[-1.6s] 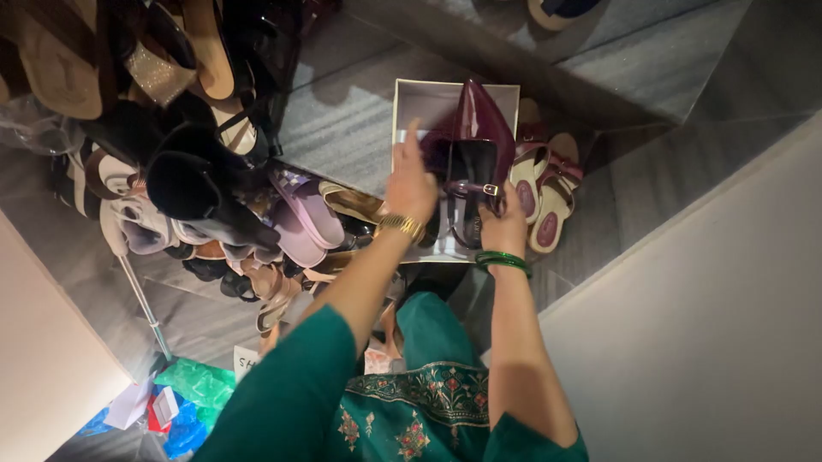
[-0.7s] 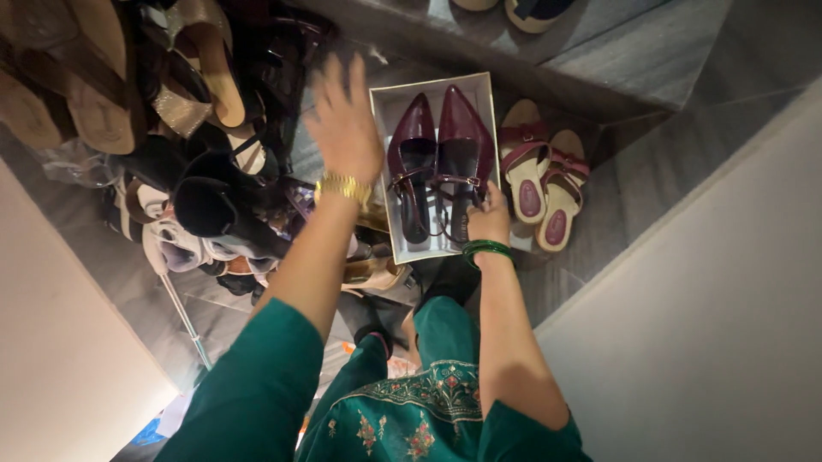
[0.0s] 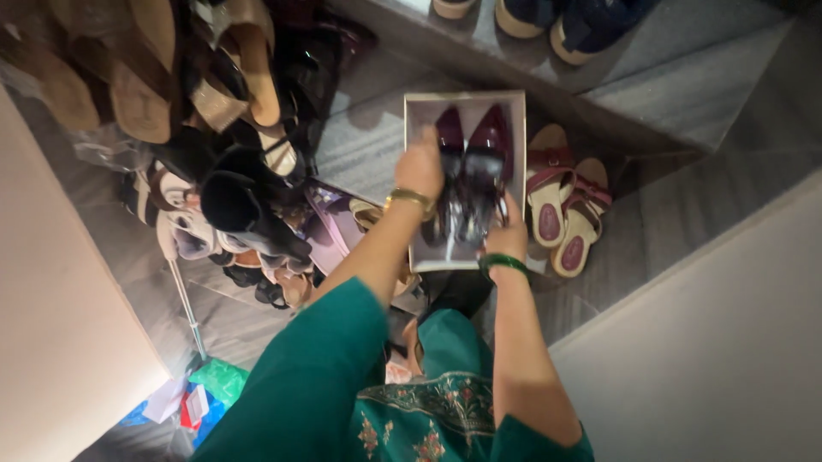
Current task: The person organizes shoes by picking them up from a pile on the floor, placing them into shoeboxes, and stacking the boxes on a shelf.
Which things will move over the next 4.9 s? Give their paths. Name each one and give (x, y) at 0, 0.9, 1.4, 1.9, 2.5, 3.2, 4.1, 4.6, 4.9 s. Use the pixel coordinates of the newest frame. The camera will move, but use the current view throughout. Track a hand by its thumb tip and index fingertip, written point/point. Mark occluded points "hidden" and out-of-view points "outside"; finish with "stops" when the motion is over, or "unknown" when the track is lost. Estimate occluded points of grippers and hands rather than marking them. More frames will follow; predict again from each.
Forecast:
cream shoebox: (465, 180) (453, 173) (471, 163) (497, 157) (462, 197) (452, 179) hidden hidden hidden
maroon pointed slingback shoe (left of pair): (446, 167) (422, 167) (429, 185) (429, 185) (429, 185) (429, 185) hidden hidden hidden
maroon pointed slingback shoe (right of pair): (485, 169) (472, 168) (477, 186) (477, 186) (477, 186) (477, 186) hidden hidden hidden
left hand: (435, 146)/(432, 150) (406, 214)/(397, 176) (431, 257)/(414, 230) (426, 361)/(413, 316) (422, 289)/(393, 247) (417, 309)/(410, 264) (365, 364)/(359, 337) (359, 360)/(366, 345) (342, 382)/(344, 361)
right hand: (494, 228)/(500, 196) (476, 232)/(490, 192) (499, 242)/(517, 220) (505, 228)/(532, 212) (547, 271)/(567, 251) (526, 242)/(538, 221) (402, 284)/(409, 262) (379, 326)/(388, 304) (346, 357)/(362, 341)

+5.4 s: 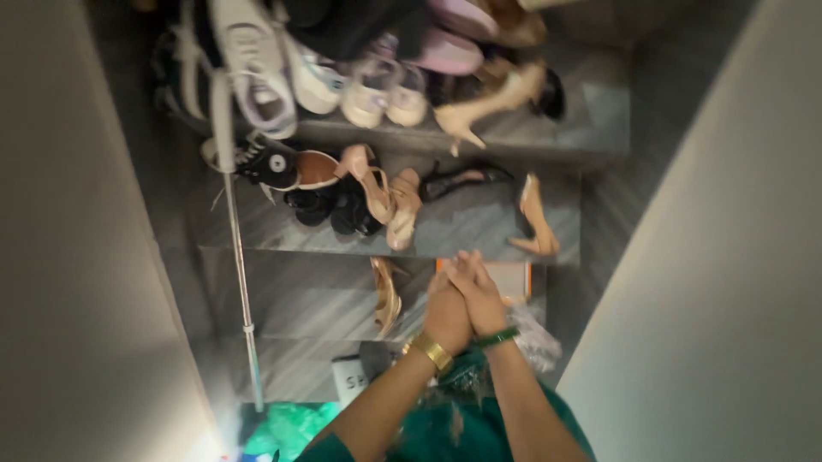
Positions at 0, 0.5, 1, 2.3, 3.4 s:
left hand: (474, 289)/(472, 258) (486, 384)/(493, 352) (495, 413)/(511, 392) outside outside
right hand: (455, 270)/(459, 255) (463, 354)/(464, 344) (485, 390)/(482, 380) outside outside

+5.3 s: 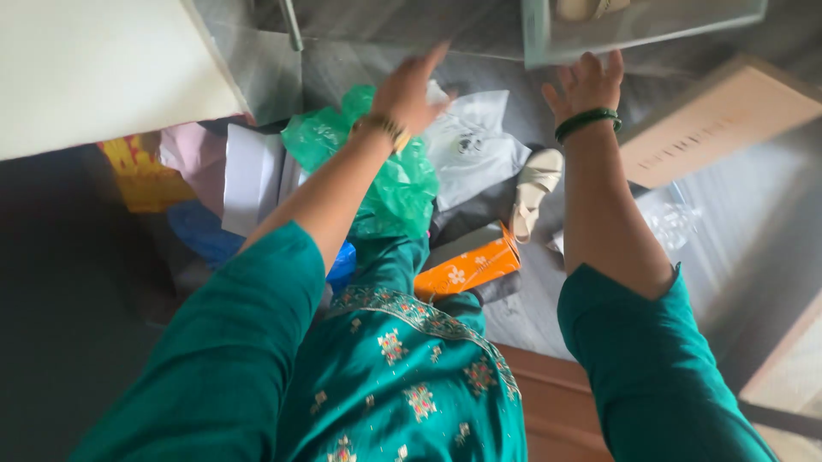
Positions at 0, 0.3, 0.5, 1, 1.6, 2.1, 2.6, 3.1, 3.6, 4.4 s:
pale blue shoebox with a beige sandal: (640, 26) outside stops
green plastic bag: (372, 167) (371, 167) (379, 189) (365, 158) (380, 158) stops
dark blue plastic bag: (340, 263) (340, 263) (340, 263) (330, 242) (342, 228) stops
orange floral shoebox: (467, 263) (467, 263) (467, 263) (467, 263) (467, 263) (490, 261) (487, 270) (559, 241) (554, 257) (554, 257)
tan INTREND box lid: (713, 122) (713, 122) (713, 122) (713, 122) (713, 122) (713, 122) (713, 122) (713, 122) (651, 164) (602, 189)
pale blue INTREND box lid: (649, 225) (649, 225) (649, 225) (649, 225) (649, 225) (649, 225) (649, 225) (649, 225) (649, 225) (610, 254)
clear plastic wrap: (668, 225) (668, 225) (668, 225) (668, 225) (668, 225) (668, 225) (668, 225) (668, 225) (646, 253) (691, 304)
left hand: (451, 100)/(446, 47) (406, 182)/(405, 173) (417, 234)/(416, 212) (356, 273)/(355, 247) (535, 242)/(545, 228) (529, 240)/(542, 233) (488, 260)/(491, 242) (548, 231)/(545, 200) (672, 125)/(652, 104) (584, 187)/(577, 167)
right hand: (589, 56)/(593, 49) (414, 187)/(428, 161) (439, 207)/(452, 182) (428, 162)/(433, 135) (528, 228)/(529, 224) (484, 259)/(512, 273) (480, 268)/(494, 268) (541, 219)/(546, 207) (613, 248)/(655, 274) (553, 272)/(562, 278)

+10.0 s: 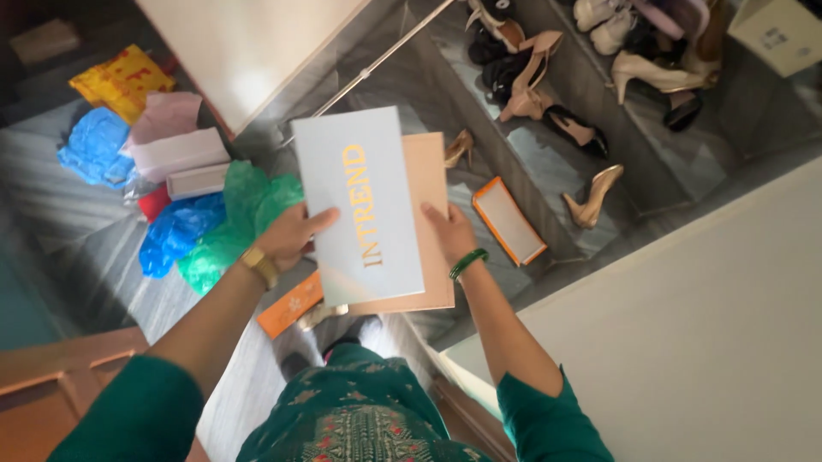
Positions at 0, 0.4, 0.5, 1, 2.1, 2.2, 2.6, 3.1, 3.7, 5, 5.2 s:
green plastic bag: (240, 221) (240, 221) (240, 221) (240, 221) (277, 200) (266, 212) (246, 254) stops
tan INTREND box lid: (417, 225) (392, 225) (387, 220) (359, 216) (325, 195) (314, 193) (285, 212) (296, 204) (318, 187) (450, 279) (493, 268)
pale blue INTREND box lid: (360, 205) (202, 217) (170, 237) (160, 271) (302, 227) (294, 229) (273, 254) (283, 244) (292, 218) (331, 177) (378, 177)
small white box lid: (198, 181) (198, 181) (198, 181) (198, 181) (198, 181) (198, 181) (198, 181) (214, 175) (236, 163) hidden hidden
left hand: (334, 213)/(340, 208) (198, 229)/(183, 207) (165, 248)/(141, 224) (192, 289)/(151, 275) (266, 223)/(287, 205) (251, 244)/(262, 236) (222, 222)/(225, 221) (217, 182)/(218, 184) (223, 195)/(220, 184) (333, 167)/(330, 160) (378, 162)/(372, 155)
right hand: (427, 208)/(426, 209) (412, 223)/(413, 215) (400, 224)/(402, 216) (345, 233)/(349, 215) (310, 233)/(323, 228) (302, 233)/(314, 229) (282, 251)/(293, 248) (291, 242)/(303, 238) (297, 226)/(309, 225) (450, 282)/(460, 281) (485, 270)/(496, 263)

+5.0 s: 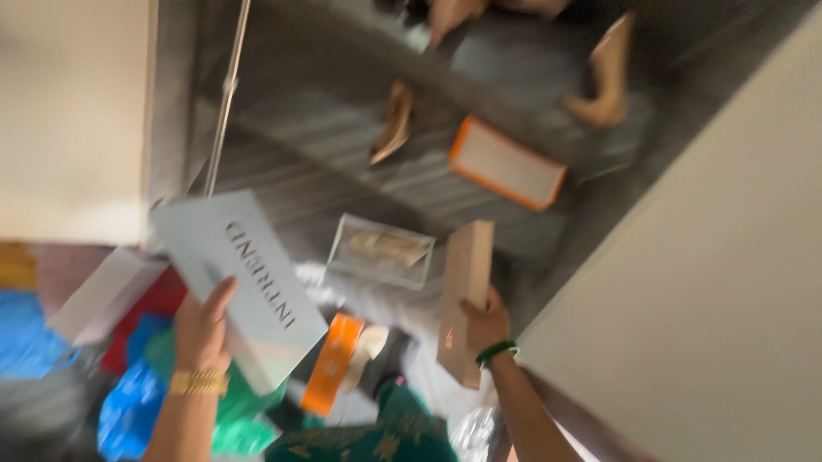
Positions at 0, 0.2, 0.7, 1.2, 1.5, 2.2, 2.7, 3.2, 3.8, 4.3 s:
tan INTREND box lid: (465, 303) (505, 267) (535, 247) (529, 183) (553, 47) outside outside stops
pale blue INTREND box lid: (240, 289) (297, 259) (390, 190) (285, 130) (234, 16) outside outside outside outside outside
left hand: (231, 281)/(228, 264) (280, 248)/(274, 231) (354, 175)/(367, 166) (253, 129)/(257, 121) (204, 5)/outside outside outside outside outside outside/(547, 16)
right hand: (467, 301)/(478, 288) (501, 274)/(510, 254) (552, 245)/(559, 222) (560, 180)/(560, 166) (566, 33)/(571, 19) outside outside outside outside (663, 6)/(665, 46)

